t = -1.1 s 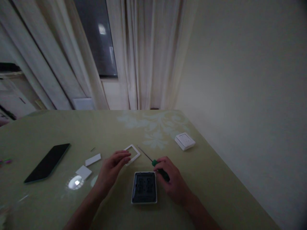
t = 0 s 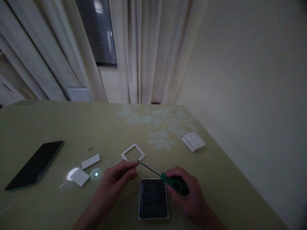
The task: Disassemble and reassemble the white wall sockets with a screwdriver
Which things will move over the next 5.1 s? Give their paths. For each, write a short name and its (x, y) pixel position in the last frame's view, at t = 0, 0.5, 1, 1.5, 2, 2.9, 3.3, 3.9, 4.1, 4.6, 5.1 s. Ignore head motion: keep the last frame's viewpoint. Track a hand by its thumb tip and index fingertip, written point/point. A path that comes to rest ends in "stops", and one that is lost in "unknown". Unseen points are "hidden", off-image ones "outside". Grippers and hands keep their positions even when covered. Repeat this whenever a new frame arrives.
green-handled screwdriver: (166, 178) (172, 182) (169, 185) (169, 186) (171, 188) (173, 176) stops
white socket box with dark inner plate: (153, 199) (153, 198) (155, 205) (156, 205) (159, 213) stops
left hand: (136, 170)/(138, 165) (138, 172)/(139, 176) (142, 183)/(142, 191) (141, 190)/(140, 194) (141, 188)/(143, 191) (148, 196)/(149, 196) (147, 204)/(151, 209) (147, 207)/(153, 215) (149, 211)/(153, 220) (146, 220)/(151, 227) (149, 202)/(153, 193)
right hand: (169, 187)/(167, 178) (164, 217)/(161, 174) (170, 228)/(159, 182) (169, 229)/(159, 183) outside/(163, 186) (166, 183)/(166, 176) (166, 181)/(166, 175) (166, 183)/(166, 176) stops

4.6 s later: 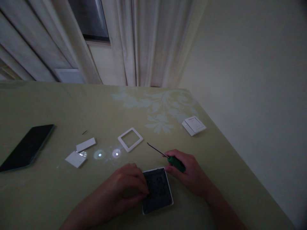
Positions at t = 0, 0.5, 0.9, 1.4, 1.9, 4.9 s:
green-handled screwdriver: (170, 159) (170, 159) (170, 159) (174, 154) (175, 159) (140, 177)
white socket box with dark inner plate: (157, 190) (157, 190) (156, 191) (156, 191) (156, 173) (151, 177)
left hand: (144, 196)/(148, 203) (146, 182)/(150, 174) (148, 186)/(152, 174) (151, 214)/(152, 165) (150, 187)/(153, 157) (151, 185)/(155, 162)
right hand: (164, 166)/(163, 158) (163, 167)/(163, 158) (163, 167)/(163, 157) (178, 159)/(181, 142) (167, 148)/(172, 146) (142, 187)/(125, 162)

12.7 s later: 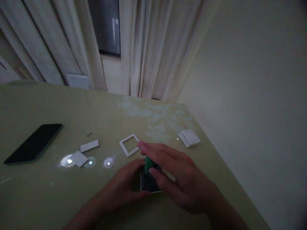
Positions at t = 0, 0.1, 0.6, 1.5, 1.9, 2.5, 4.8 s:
green-handled screwdriver: (149, 165) (152, 170) (148, 166) (157, 159) (155, 166) (154, 167) (177, 154)
white socket box with dark inner plate: (150, 180) (150, 180) (152, 180) (153, 177) (153, 177) (152, 177) (154, 189)
right hand: (149, 176)/(138, 151) (146, 178)/(142, 153) (150, 170)/(137, 150) (153, 164)/(150, 144) (151, 176)/(149, 155) (153, 174)/(144, 149) (178, 152)/(173, 152)

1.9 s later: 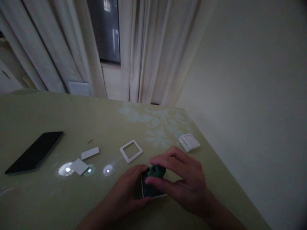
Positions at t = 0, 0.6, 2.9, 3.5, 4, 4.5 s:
green-handled screwdriver: (155, 171) (154, 173) (177, 159) (168, 163) (166, 169) (165, 169)
white socket box with dark inner plate: (154, 183) (153, 183) (155, 196) (156, 197) (154, 195) (154, 198)
small metal screw: (90, 141) (90, 141) hidden hidden (165, 170) hidden
right hand: (151, 181)/(149, 160) (153, 180)/(144, 155) (178, 157)/(173, 157) (161, 206)/(156, 172) (165, 216)/(157, 174) (162, 221)/(155, 175)

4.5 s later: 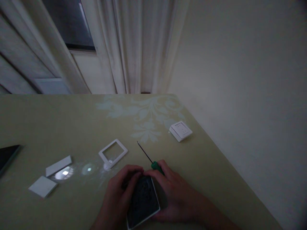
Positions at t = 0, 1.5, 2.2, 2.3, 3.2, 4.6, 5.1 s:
green-handled screwdriver: (154, 165) (153, 169) (153, 172) (153, 172) (151, 167) (149, 164) (150, 165)
white socket box with dark inner plate: (143, 201) (141, 206) (137, 208) (136, 209) (136, 203) (143, 196) (143, 196)
left hand: (140, 173)/(143, 173) (138, 172)/(141, 173) (136, 171)/(138, 173) (136, 171)/(138, 172) (137, 172)/(140, 173) (142, 192)/(149, 197) (144, 195)/(150, 196)
right hand: (152, 226)/(143, 175) outside/(141, 177) outside/(141, 179) outside/(141, 180) outside/(140, 177) (143, 224)/(139, 175) (143, 225)/(139, 175)

